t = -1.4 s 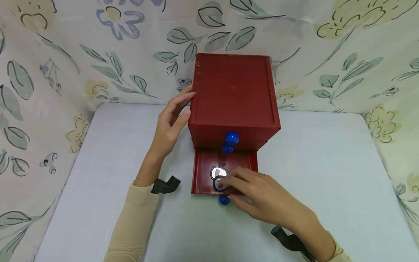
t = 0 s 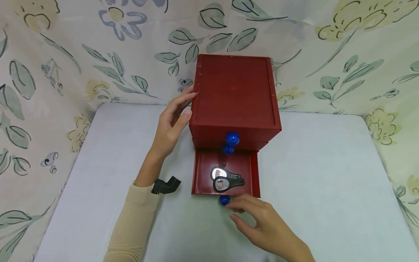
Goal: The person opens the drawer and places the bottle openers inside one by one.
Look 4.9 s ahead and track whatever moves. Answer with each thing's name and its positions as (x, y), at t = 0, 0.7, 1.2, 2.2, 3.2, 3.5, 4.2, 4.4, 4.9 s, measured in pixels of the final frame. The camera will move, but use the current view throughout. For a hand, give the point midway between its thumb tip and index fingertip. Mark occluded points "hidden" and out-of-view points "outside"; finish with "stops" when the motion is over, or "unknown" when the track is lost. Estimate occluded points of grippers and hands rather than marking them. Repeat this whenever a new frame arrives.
red drawer with blue knob: (226, 174) (226, 174) (226, 174) (226, 171) (226, 161) (225, 158) (226, 154) stops
right hand: (228, 216) (228, 216) (224, 211) (220, 201) (221, 178) (221, 173) (222, 163) stops

